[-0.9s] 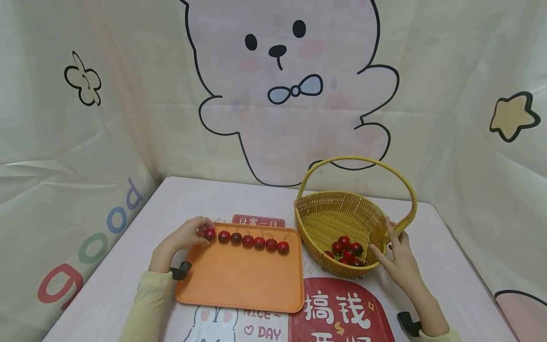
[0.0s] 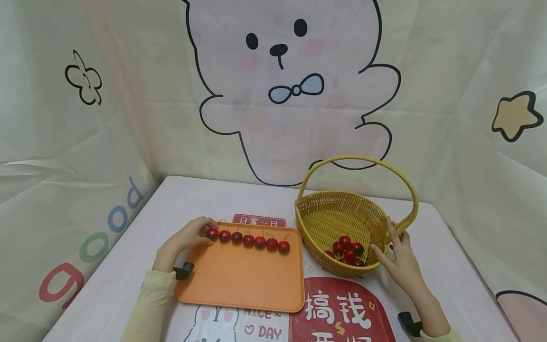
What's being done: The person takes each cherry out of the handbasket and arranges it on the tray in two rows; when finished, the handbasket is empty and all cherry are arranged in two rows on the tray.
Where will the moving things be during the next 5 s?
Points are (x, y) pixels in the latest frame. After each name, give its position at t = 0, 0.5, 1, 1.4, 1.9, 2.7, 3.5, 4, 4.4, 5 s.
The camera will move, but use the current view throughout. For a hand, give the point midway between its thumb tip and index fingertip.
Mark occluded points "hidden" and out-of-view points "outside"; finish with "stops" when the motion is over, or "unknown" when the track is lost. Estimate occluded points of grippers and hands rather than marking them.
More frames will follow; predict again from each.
left hand: (217, 237) (218, 237) (220, 237) (219, 237) (217, 234) (256, 229) (311, 239) (332, 243) (339, 244) (336, 253)

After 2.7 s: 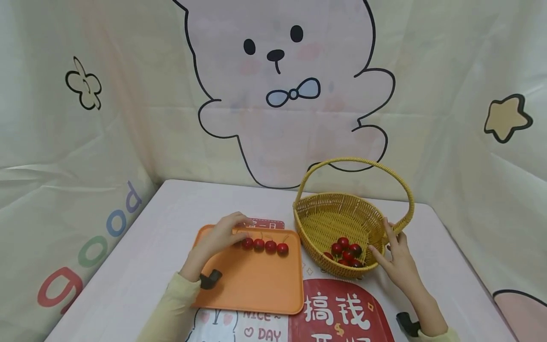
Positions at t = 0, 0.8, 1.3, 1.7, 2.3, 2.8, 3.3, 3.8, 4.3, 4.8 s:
red cherry: (327, 256) (327, 256) (327, 256) (327, 256) hidden hidden (330, 255) (330, 253) (330, 246) (325, 236)
left hand: (255, 232) (309, 240) (331, 244) (337, 245) (334, 254) (335, 257) (334, 256) (336, 256) (337, 249) (332, 239)

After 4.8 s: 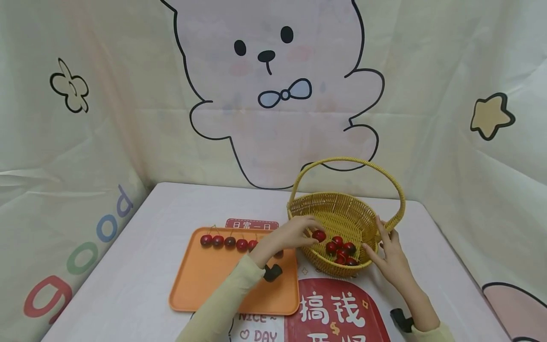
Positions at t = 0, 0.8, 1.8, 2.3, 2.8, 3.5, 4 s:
red cherry: (319, 236) (297, 237) (276, 268) (274, 273) stops
left hand: (326, 238) (305, 241) (285, 271) (284, 278) (283, 278) (280, 277) (280, 275)

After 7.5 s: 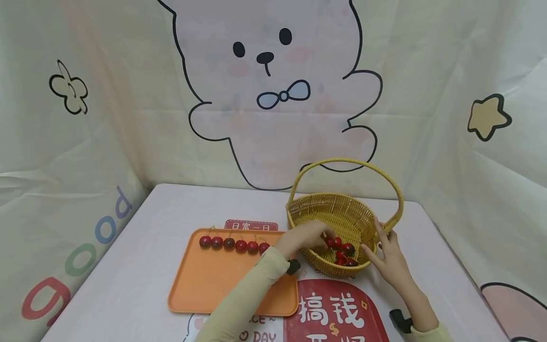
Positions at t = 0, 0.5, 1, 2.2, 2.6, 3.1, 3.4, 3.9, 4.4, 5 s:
red cherry: (330, 241) (324, 235) (319, 238) (288, 239) (275, 246) (264, 263) (262, 270) stops
left hand: (336, 246) (332, 238) (328, 241) (295, 241) (284, 249) (271, 268) (268, 275) stops

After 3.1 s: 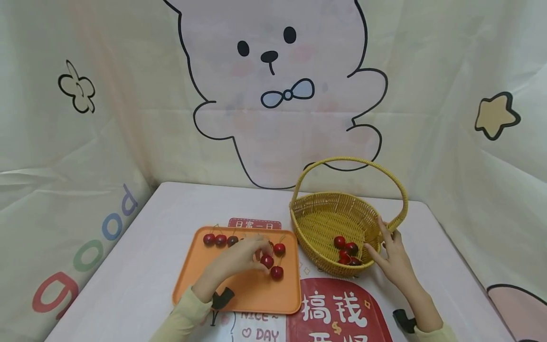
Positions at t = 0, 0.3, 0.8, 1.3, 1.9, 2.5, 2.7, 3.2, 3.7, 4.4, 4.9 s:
left hand: (274, 266) (271, 273) (270, 276) (272, 275) (272, 275) (279, 260) (290, 256) (321, 251) (335, 246) (347, 243) (345, 247)

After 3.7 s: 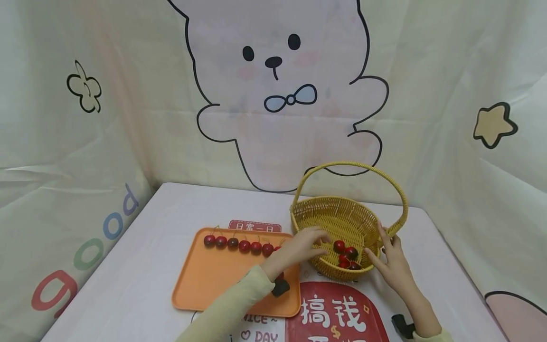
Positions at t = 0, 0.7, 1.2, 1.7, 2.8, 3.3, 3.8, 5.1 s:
red cherry: (339, 246) (339, 246) (339, 246) (339, 249) (328, 240) (312, 244) (290, 247) (252, 269)
left hand: (335, 250) (346, 247) (345, 251) (344, 252) (334, 244) (319, 246) (297, 250) (257, 272)

